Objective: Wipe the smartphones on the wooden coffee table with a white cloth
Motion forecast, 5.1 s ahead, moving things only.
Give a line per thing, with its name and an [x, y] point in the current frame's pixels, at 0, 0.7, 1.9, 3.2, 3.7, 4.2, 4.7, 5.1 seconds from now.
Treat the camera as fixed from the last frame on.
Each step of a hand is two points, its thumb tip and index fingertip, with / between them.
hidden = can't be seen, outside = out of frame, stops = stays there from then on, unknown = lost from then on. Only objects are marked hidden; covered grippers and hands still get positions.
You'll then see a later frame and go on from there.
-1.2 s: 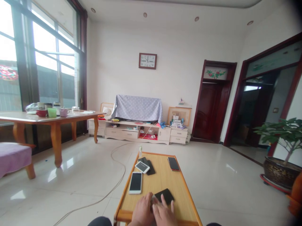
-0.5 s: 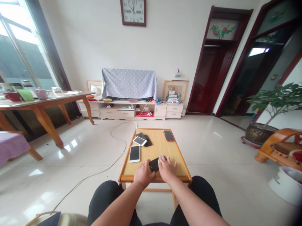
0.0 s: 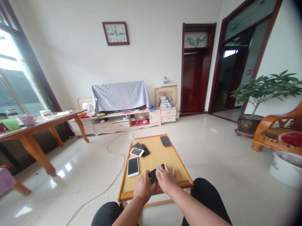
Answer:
black smartphone: [154, 175] [155, 174] [159, 172] [156, 168] [155, 166] [159, 161] [155, 165] [149, 160]
small white cloth: [159, 168] [155, 171] [154, 175] [160, 162] [161, 159] [165, 150] [156, 152] [151, 152]
left hand: [153, 184]/[150, 172] [154, 182]/[148, 169] [153, 182]/[149, 170] [152, 171]/[154, 174] [150, 169]/[151, 173] [151, 166]/[153, 171] [156, 162]/[156, 165] [151, 161]/[153, 160]
right hand: [159, 171]/[156, 169] [156, 170]/[153, 168] [156, 180]/[153, 176] [162, 169]/[160, 161] [163, 160]/[161, 156] [166, 148]/[163, 150] [156, 151]/[157, 153] [154, 152]/[153, 155]

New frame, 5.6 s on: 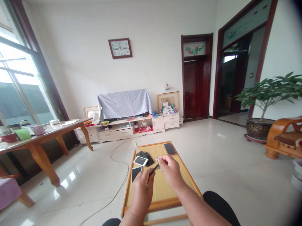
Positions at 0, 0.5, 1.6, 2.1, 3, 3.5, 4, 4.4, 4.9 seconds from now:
black smartphone: [153, 170] [151, 174] hidden [154, 172] [151, 176] [151, 173] [152, 170] [154, 177] [157, 181]
small white cloth: [158, 160] [154, 167] [161, 176] [161, 176] [153, 168] [149, 176] [155, 176] [161, 173] [167, 169]
right hand: [157, 162]/[157, 166] [156, 162]/[156, 165] [162, 168]/[159, 170] [161, 169]/[160, 172] [154, 167]/[155, 169] [148, 178]/[149, 181] [156, 169]/[157, 172] [160, 171]/[159, 170] [170, 164]/[170, 165]

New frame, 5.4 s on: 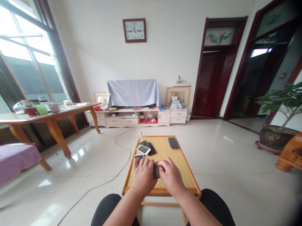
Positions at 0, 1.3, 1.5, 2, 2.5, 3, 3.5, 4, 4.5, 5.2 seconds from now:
black smartphone: [155, 170] [151, 176] [153, 174] [152, 174] [152, 175] [154, 175] [154, 176] [155, 175] [155, 174] [155, 171]
small white cloth: [157, 168] [153, 174] [160, 170] [156, 171] [153, 170] [158, 164] [160, 163] [161, 163] [161, 162] [163, 162]
left hand: [154, 174]/[155, 164] [150, 182]/[152, 170] [149, 180]/[151, 168] [149, 180]/[151, 168] [151, 178]/[152, 168] [152, 180]/[153, 169] [151, 182]/[153, 170] [151, 181]/[153, 168] [153, 180]/[153, 167] [151, 178]/[151, 165]
right hand: [160, 167]/[157, 168] [156, 172]/[155, 172] [160, 168]/[160, 169] [159, 172]/[159, 172] [158, 172]/[158, 173] [159, 165]/[160, 167] [163, 163]/[164, 166] [163, 163]/[164, 166] [161, 164]/[163, 166] [164, 164]/[165, 166]

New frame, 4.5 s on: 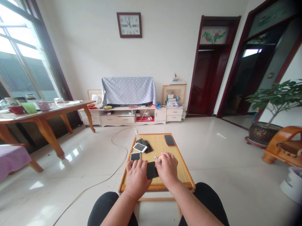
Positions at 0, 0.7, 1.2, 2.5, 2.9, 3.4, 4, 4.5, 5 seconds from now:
black smartphone: [151, 170] [151, 167] [150, 166] [154, 163] [159, 157] [158, 155] [158, 156] [157, 159] [159, 161]
small white cloth: [157, 159] [159, 159] [156, 161] [164, 172] [162, 167] [170, 157] [160, 157] [162, 149] [162, 147]
left hand: [149, 176]/[149, 164] [147, 174]/[147, 162] [145, 172]/[145, 161] [144, 157]/[150, 147] [160, 173]/[154, 150] [154, 165]/[153, 148] [151, 169]/[153, 150] [152, 171]/[155, 152] [153, 173]/[156, 153]
right hand: [157, 160]/[159, 163] [160, 161]/[161, 163] [158, 166]/[159, 167] [160, 164]/[159, 164] [162, 161]/[162, 163] [169, 160]/[168, 155] [159, 171]/[154, 159] [162, 161]/[158, 151] [167, 155]/[161, 149]

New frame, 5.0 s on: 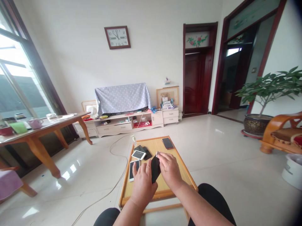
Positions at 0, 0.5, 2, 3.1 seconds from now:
small white cloth: [157, 154] [156, 165] [161, 158] [163, 161]
right hand: [163, 161]/[156, 155] [159, 169]/[155, 169] [163, 162]/[160, 162] [165, 162]/[164, 162]

